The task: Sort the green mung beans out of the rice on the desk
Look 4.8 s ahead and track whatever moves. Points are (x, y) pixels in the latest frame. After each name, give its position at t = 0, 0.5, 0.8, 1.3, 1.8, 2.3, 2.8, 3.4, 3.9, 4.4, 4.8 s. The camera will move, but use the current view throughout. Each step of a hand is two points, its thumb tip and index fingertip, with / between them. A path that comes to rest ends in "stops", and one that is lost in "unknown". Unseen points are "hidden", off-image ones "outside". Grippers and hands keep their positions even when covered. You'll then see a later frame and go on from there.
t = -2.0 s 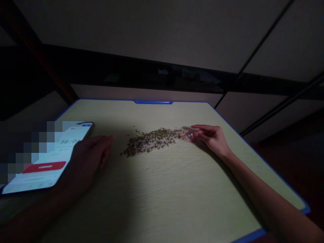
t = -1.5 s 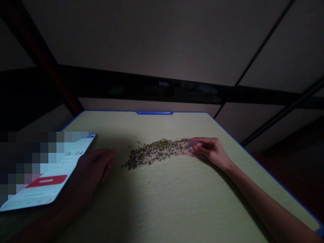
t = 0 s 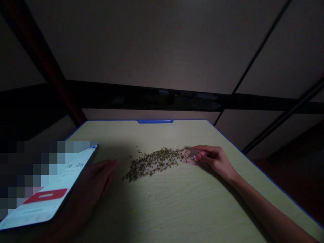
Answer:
small clear pink plastic ruler: (189, 155) (187, 156) (186, 161) (185, 162) (184, 163) (188, 155) (188, 155) (191, 154) (187, 154) (187, 155) (188, 156)
right hand: (196, 155)/(192, 151) (194, 157)/(189, 153) (193, 159)/(187, 155) (192, 161)/(186, 156) (191, 163)/(185, 157) (196, 157)/(190, 152) (196, 156)/(192, 151) (198, 154)/(194, 149) (196, 155)/(191, 150) (194, 156)/(189, 152) (196, 157)/(190, 152)

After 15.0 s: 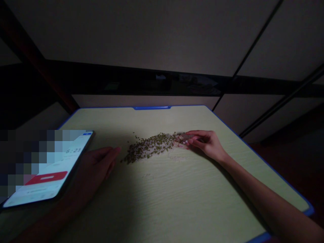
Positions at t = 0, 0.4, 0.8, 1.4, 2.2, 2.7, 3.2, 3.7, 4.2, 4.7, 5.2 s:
small clear pink plastic ruler: (182, 140) (181, 142) (182, 142) (181, 144) (177, 149) (182, 144) (185, 139) (184, 138) (183, 139) (181, 143) (184, 139)
right hand: (188, 141)/(184, 136) (189, 143)/(183, 138) (189, 142)/(183, 137) (188, 144)/(182, 139) (184, 149)/(178, 143) (189, 145)/(183, 139) (192, 141)/(187, 135) (192, 139)/(188, 133) (190, 141)/(186, 136) (188, 143)/(182, 139) (191, 140)/(187, 135)

